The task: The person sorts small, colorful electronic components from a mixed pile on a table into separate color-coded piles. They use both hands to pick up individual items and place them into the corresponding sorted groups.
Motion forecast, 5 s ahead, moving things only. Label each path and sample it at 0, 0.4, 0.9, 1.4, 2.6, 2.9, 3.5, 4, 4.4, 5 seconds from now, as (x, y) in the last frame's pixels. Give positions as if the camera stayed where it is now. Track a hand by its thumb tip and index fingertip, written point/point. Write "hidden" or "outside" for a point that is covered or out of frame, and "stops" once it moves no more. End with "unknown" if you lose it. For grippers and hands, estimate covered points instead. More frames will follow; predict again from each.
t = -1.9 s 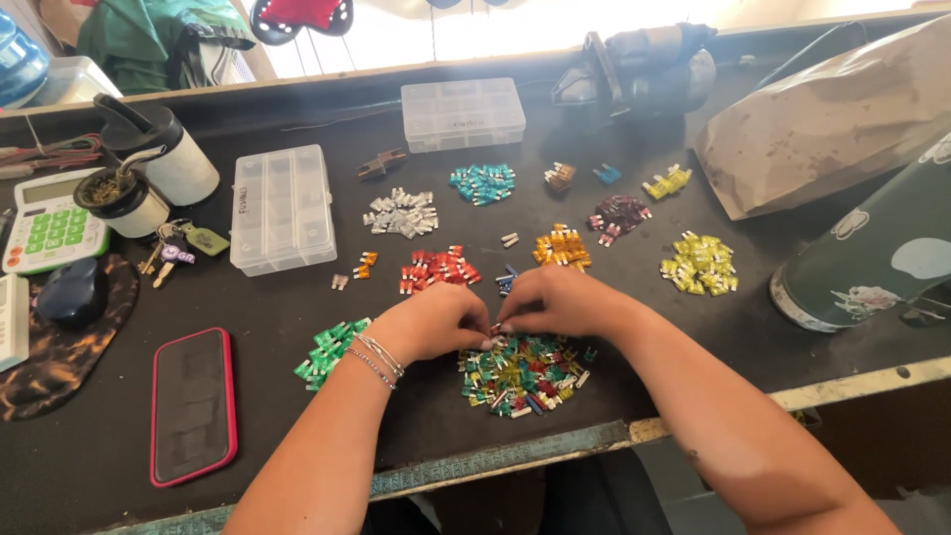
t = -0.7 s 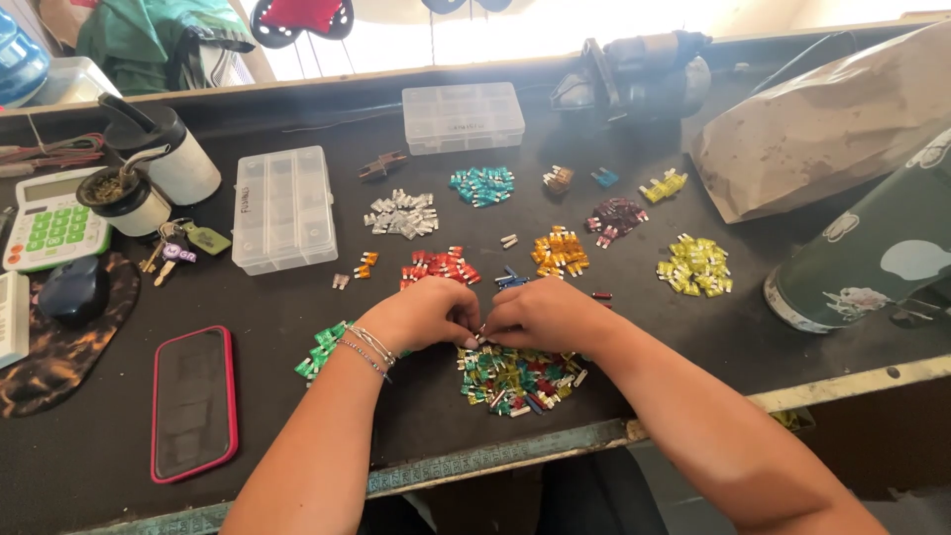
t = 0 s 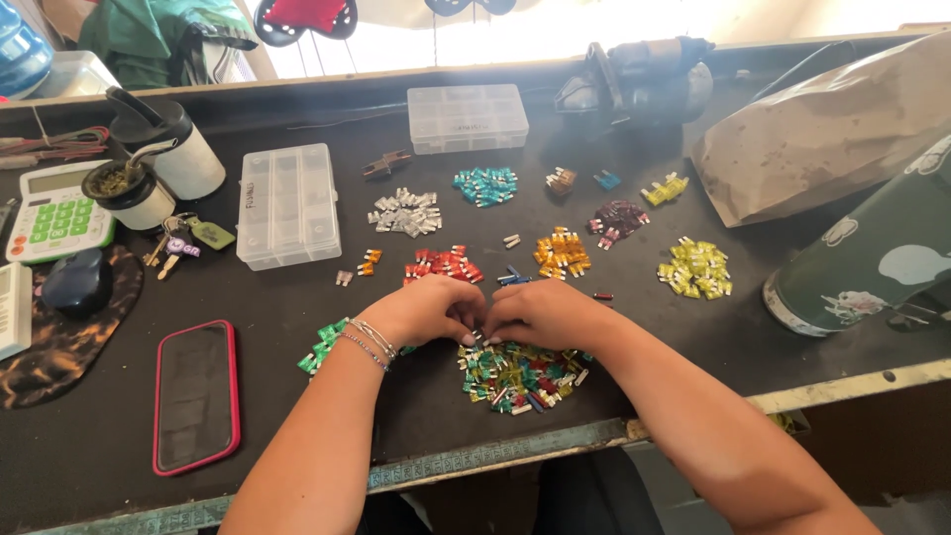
beige torpedo fuse: (483, 339) (511, 253) (514, 247) (514, 247) (514, 247) (514, 247) (514, 247) hidden hidden hidden
beige torpedo fuse: hidden hidden hidden hidden hidden (556, 384) (520, 253) (510, 247) stops
left hand: (471, 344)/(486, 312) (479, 347)/(488, 318) (482, 337)/(488, 325) (503, 354)/(506, 332) (511, 421)/(520, 409) (517, 415)/(518, 411) (529, 386)/(528, 379) (529, 380)/(530, 373) (502, 365)/(505, 351) (496, 363)/(510, 340)
right hand: (492, 339)/(492, 330) (517, 254)/(515, 248) (530, 240)/(536, 239) (527, 280)/(527, 273) (562, 393)/(555, 384) (554, 387)/(549, 380) (527, 255)/(527, 248) (523, 247)/(523, 242) (533, 294)/(532, 288) (526, 334)/(526, 323)

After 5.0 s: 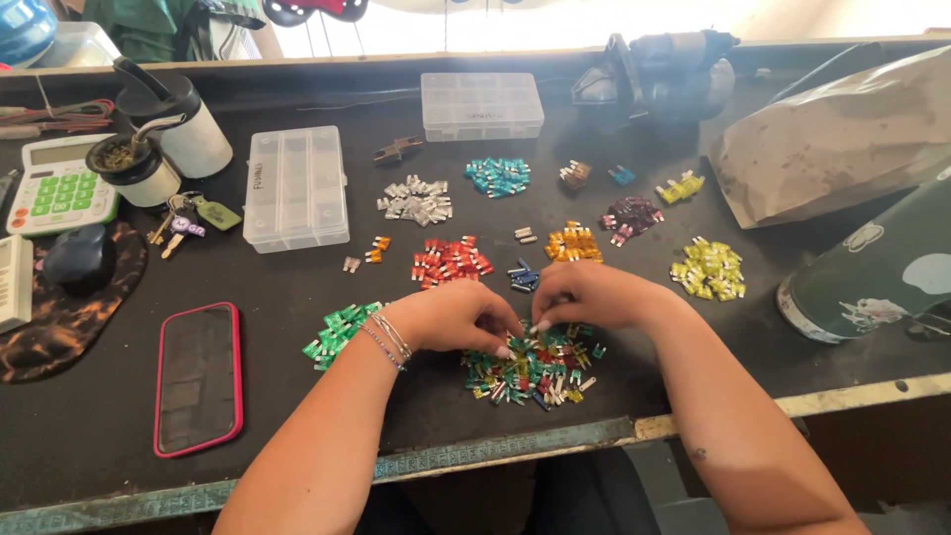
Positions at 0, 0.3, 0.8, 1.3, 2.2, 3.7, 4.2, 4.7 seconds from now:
beige torpedo fuse: (533, 330) (530, 245) (527, 238) (523, 238) (523, 238) hidden hidden hidden
beige torpedo fuse: (587, 383) (587, 383) (587, 383) hidden hidden (589, 372) (526, 238) (525, 241)
left hand: (507, 357)/(522, 334) (510, 355)/(521, 335) (513, 349)/(519, 333) (502, 283)/(495, 273) (497, 284)/(492, 274) (551, 406)/(561, 391) (555, 401)/(561, 394) (566, 380)/(568, 371)
right hand: (537, 328)/(538, 317) (538, 253)/(538, 245) (539, 237)/(537, 229) (520, 294)/(513, 279) (537, 236)/(532, 229) (590, 376)/(587, 361) (528, 236)/(529, 228) (534, 219)/(536, 211)

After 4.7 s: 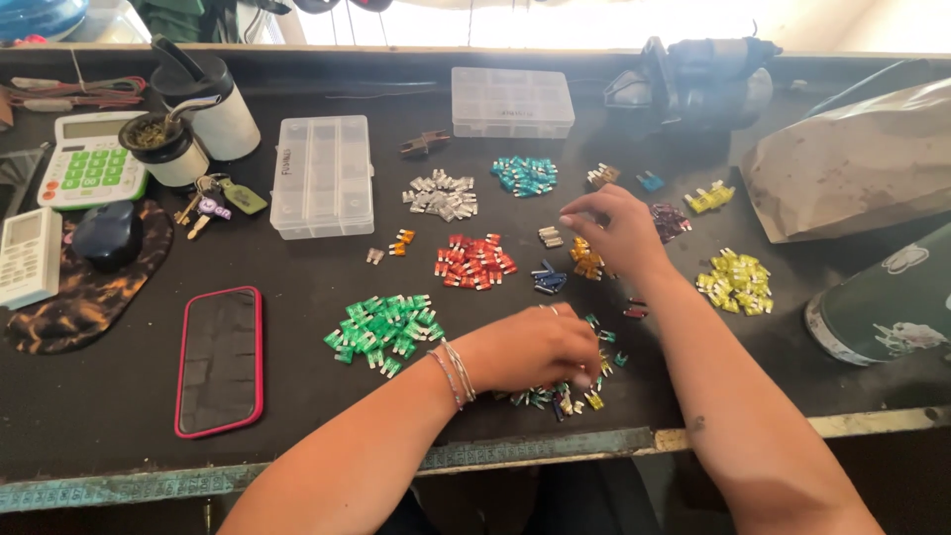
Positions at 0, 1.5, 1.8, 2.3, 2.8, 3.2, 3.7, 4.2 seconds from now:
left hand: (592, 386)/(594, 377) (527, 276)/(532, 258) (573, 343)/(574, 329) (571, 377)/(563, 365) (564, 422)/(572, 406) (559, 418)/(559, 397) (565, 404)/(555, 378) (559, 321)/(548, 311)
right hand: (564, 220)/(567, 213) (559, 241)/(556, 233) (561, 237)/(562, 224) (559, 242)/(557, 234) (557, 251)/(552, 242) (557, 250)/(552, 242) (554, 244)/(551, 235) (561, 239)/(553, 241)

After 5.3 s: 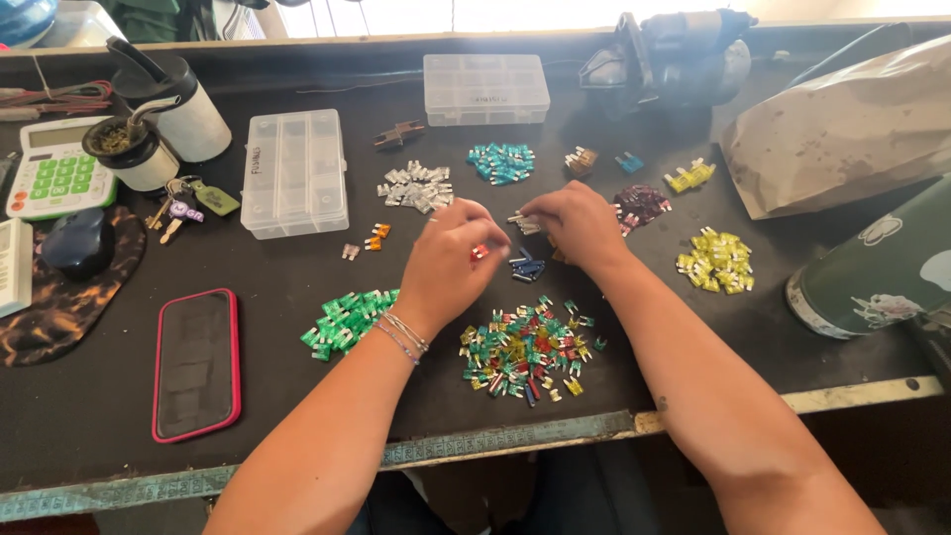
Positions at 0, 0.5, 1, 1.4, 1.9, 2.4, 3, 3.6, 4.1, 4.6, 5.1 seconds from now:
beige torpedo fuse: hidden hidden hidden hidden hidden hidden (517, 273) (526, 209) stops
left hand: (505, 255)/(505, 249) (516, 383)/(526, 365) (504, 387)/(515, 368) (518, 390)/(519, 377) (514, 380)/(511, 377) (525, 382)/(520, 377) (509, 270)/(493, 268) (498, 245)/(496, 233) (532, 306)/(535, 288) (523, 357)/(525, 335) (510, 363)/(518, 339)
right hand: (535, 217)/(529, 214) (511, 246)/(512, 232) (552, 347)/(540, 321) (564, 356)/(550, 330) (553, 344)/(551, 318) (549, 322)/(548, 303) (529, 285)/(524, 271) (543, 212)/(539, 204) (547, 207)/(543, 198) (548, 320)/(544, 309) (572, 362)/(553, 332)

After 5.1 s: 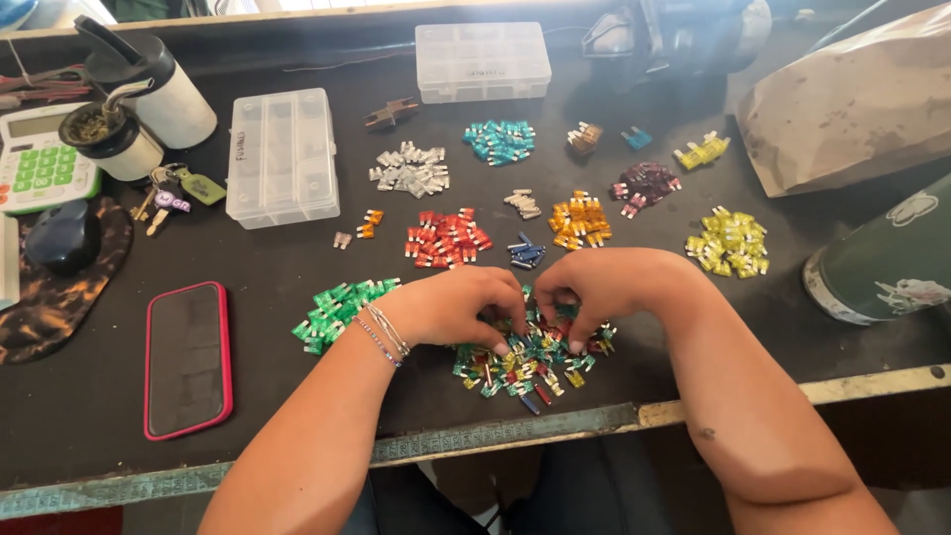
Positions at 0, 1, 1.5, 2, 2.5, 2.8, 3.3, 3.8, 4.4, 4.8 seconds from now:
clear blade fuse: hidden hidden hidden hidden hidden (507, 262) (404, 177) hidden hidden hidden
left hand: (508, 356)/(516, 331) (515, 325)/(520, 307) (513, 291)/(516, 282) (517, 353)/(519, 325) (538, 312)/(527, 309) (504, 261)/(506, 270) (408, 178)/(410, 188) (460, 244)/(465, 231) (461, 335)/(480, 304) (457, 339)/(477, 306)
right hand: (573, 354)/(553, 322) (579, 330)/(566, 311) (572, 339)/(562, 319) (574, 340)/(565, 323) (536, 304)/(539, 290) (525, 276)/(516, 254) (524, 256)/(516, 239) (502, 308)/(496, 292) (481, 362)/(476, 355) (476, 355)/(484, 350)

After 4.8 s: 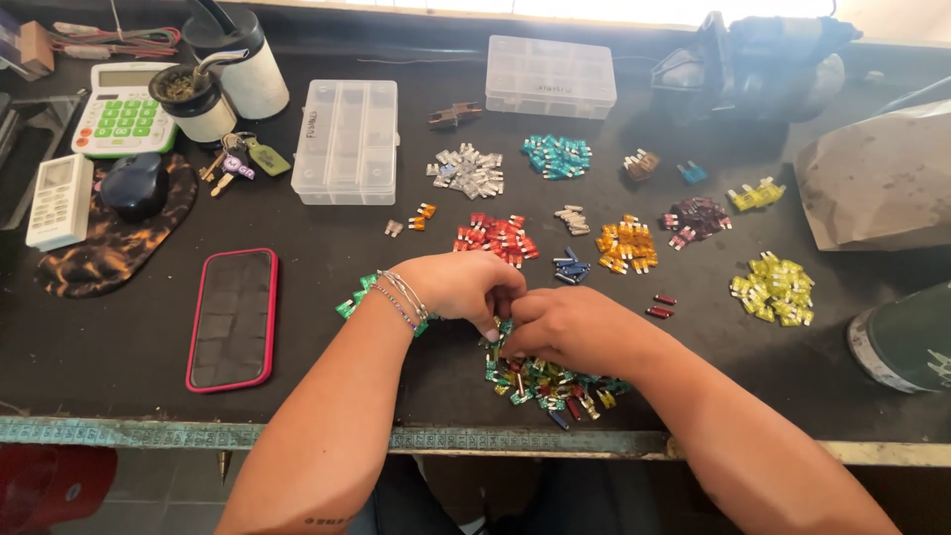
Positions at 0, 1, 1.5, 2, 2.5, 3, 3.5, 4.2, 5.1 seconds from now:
red torpedo fuse: (574, 409) (574, 409) (574, 409) (574, 409) (574, 409) (574, 409) (574, 409) hidden (520, 387)
left hand: (490, 340)/(513, 312) (521, 341)/(521, 319) (542, 305)/(532, 302) (587, 344)/(594, 305) (573, 362)/(589, 327) (555, 376)/(569, 348) (565, 355)/(568, 340) (574, 408)/(572, 398) (511, 376)/(524, 339)
right hand: (511, 358)/(519, 355) (530, 315)/(536, 311) (548, 290)/(542, 279) (589, 218)/(586, 209) (649, 207)/(646, 194) (610, 353)/(602, 323) (634, 343)/(621, 314) (614, 318)/(615, 301) (668, 320)/(664, 298)

